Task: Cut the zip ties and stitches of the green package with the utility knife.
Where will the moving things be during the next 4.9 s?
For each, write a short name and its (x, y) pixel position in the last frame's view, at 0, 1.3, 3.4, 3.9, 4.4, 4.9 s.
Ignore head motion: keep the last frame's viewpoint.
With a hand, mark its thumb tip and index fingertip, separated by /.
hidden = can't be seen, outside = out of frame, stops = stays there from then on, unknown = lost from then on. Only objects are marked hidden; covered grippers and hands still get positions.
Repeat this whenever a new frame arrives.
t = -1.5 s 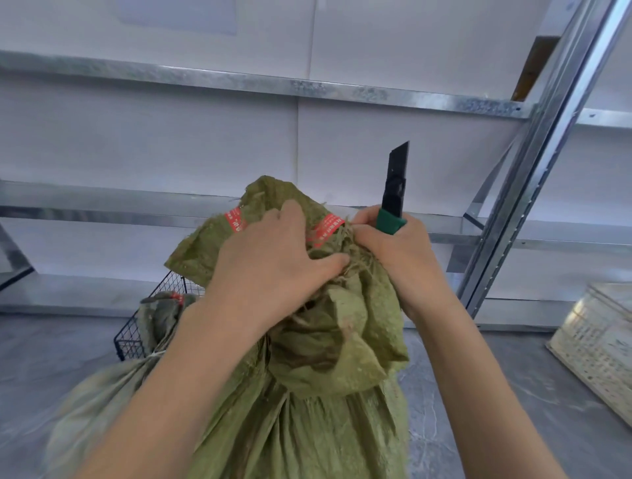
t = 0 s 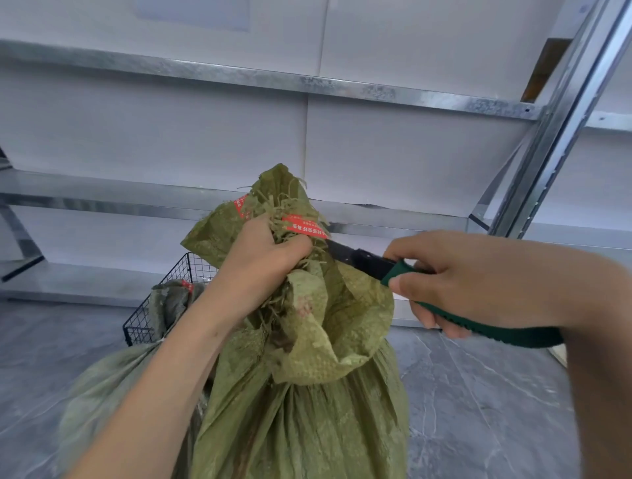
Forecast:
olive green woven sack: (304, 360) hidden (320, 356) (314, 357) (308, 358) (306, 357)
green-handled utility knife: (434, 291) (353, 272) hidden hidden (341, 249) (365, 257)
right hand: (382, 270)/(380, 285) (312, 243)/(320, 265) unknown

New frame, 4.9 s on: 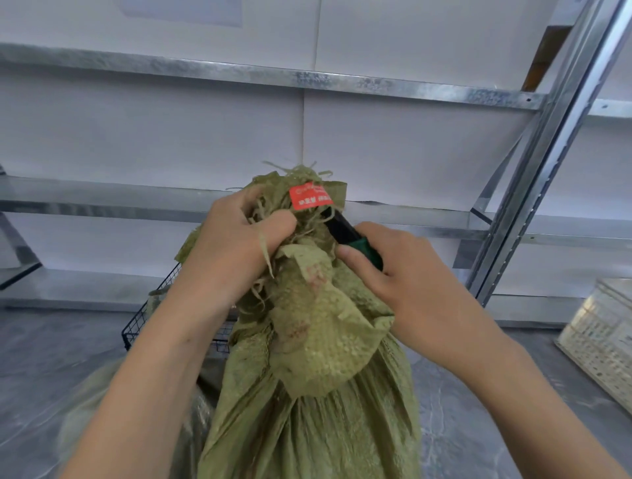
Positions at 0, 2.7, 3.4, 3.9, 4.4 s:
olive green woven sack: (311, 365) hidden hidden (302, 375) (310, 380)
green-handled utility knife: (370, 257) hidden (406, 316) (414, 311) (395, 306)

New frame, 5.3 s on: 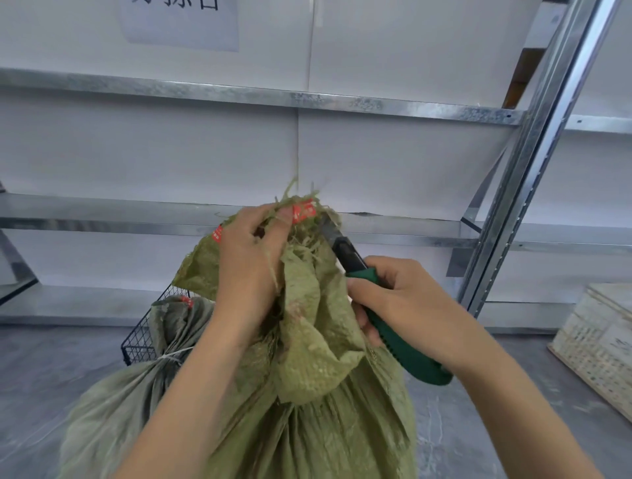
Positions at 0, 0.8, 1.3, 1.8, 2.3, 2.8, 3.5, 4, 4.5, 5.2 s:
olive green woven sack: (308, 385) (302, 390) (304, 397) (302, 401) (306, 404) (302, 409) (300, 412) (314, 411) (323, 413) (327, 412)
green-handled utility knife: (380, 301) (364, 255) (404, 263) (438, 289) (429, 262) (380, 223) (335, 246) (365, 241) (391, 235) (411, 235)
left hand: (297, 198)/(308, 207) (272, 231)/(296, 249) (247, 236)/(248, 248) (202, 269)/(190, 303) (235, 260)/(260, 288) (243, 260)/(249, 303) (243, 277)/(233, 316) (289, 291)/(255, 277) (309, 343)/(267, 304) (229, 307)/(236, 288)
right hand: (341, 281)/(353, 300) (308, 250)/(337, 260) (366, 251)/(377, 260) (415, 274)/(421, 280) (397, 268)/(401, 261) (337, 235)/(335, 226) (319, 251)/(321, 263) (344, 236)/(342, 244) (373, 228)/(369, 230) (393, 226)/(391, 229)

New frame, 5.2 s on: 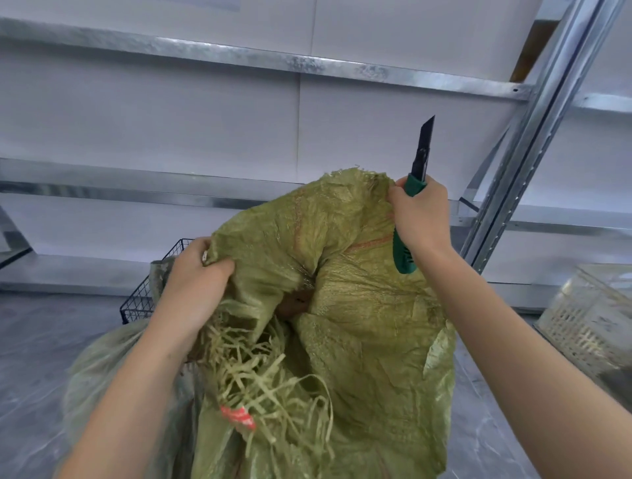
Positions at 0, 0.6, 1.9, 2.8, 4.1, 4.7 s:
olive green woven sack: (326, 360) (316, 361) (351, 318) (330, 250) (288, 215) (296, 221)
green-handled utility knife: (414, 196) (415, 213) (365, 213) (408, 263) (490, 136) (528, 185)
left hand: (231, 260)/(238, 241) (239, 239)/(234, 250) (330, 158)/(351, 198) (298, 161)/(294, 186) (236, 154)/(263, 148) (214, 164)/(228, 144)
right hand: (396, 186)/(394, 190) (405, 204)/(406, 213) (327, 198)/(328, 201) (347, 245)/(406, 234) (464, 179)/(482, 126) (496, 196)/(461, 186)

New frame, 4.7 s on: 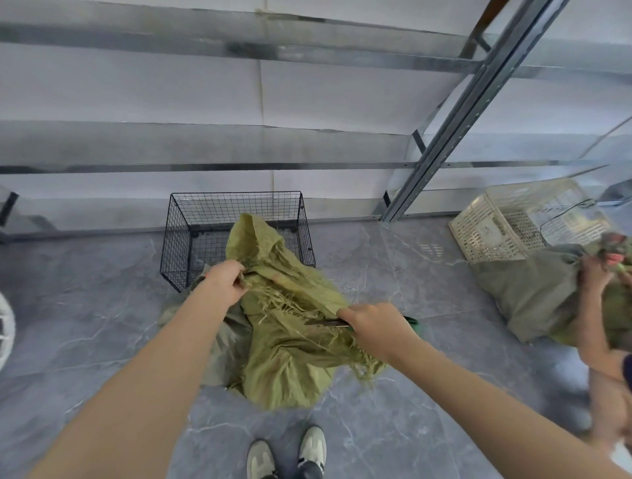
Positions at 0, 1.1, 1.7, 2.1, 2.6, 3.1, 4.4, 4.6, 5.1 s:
olive green woven sack: (291, 336) (305, 330) (302, 302) (312, 293) (355, 231) (402, 168) (350, 73) (336, 72) (344, 82)
green-handled utility knife: (365, 324) (367, 253) (480, 186) (460, 210) (507, 72) outside outside outside outside
left hand: (241, 274)/(247, 266) (317, 253)/(313, 267) (337, 96)/(332, 110) outside unknown
right hand: (356, 326)/(346, 322) (332, 242)/(337, 238) (441, 117)/(429, 138) (368, 182)/(436, 108) (436, 4)/(445, 2) outside outside outside outside

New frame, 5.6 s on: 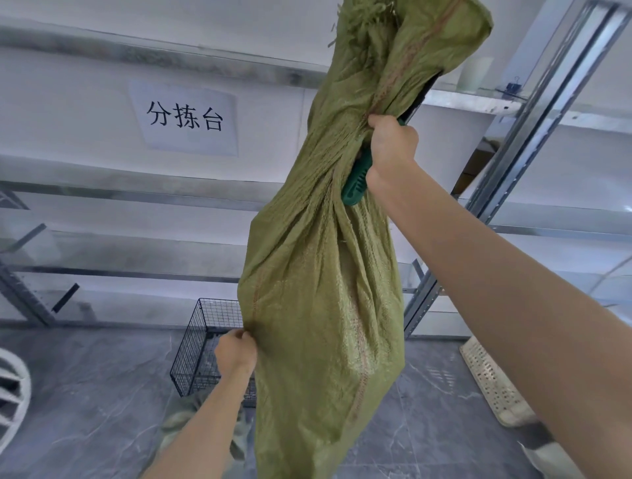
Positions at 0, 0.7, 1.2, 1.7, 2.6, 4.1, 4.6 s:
olive green woven sack: (326, 267) (286, 330) (272, 343) (265, 334) (224, 348) (227, 362) (227, 360)
green-handled utility knife: (380, 143) (333, 221) (313, 249) (295, 252) (262, 288) (278, 306) (276, 308)
left hand: (242, 335)/(249, 334) (218, 310)/(224, 321) (222, 301)/(230, 316) (212, 281)/(220, 280) (189, 298)/(198, 293) (213, 361)/(245, 351) (223, 366)/(240, 351)
right hand: (368, 130)/(367, 128) (321, 214)/(317, 214) (289, 241)/(290, 237) (257, 248)/(271, 242) (237, 299)/(250, 278) (269, 313)/(271, 310) (266, 315)/(270, 312)

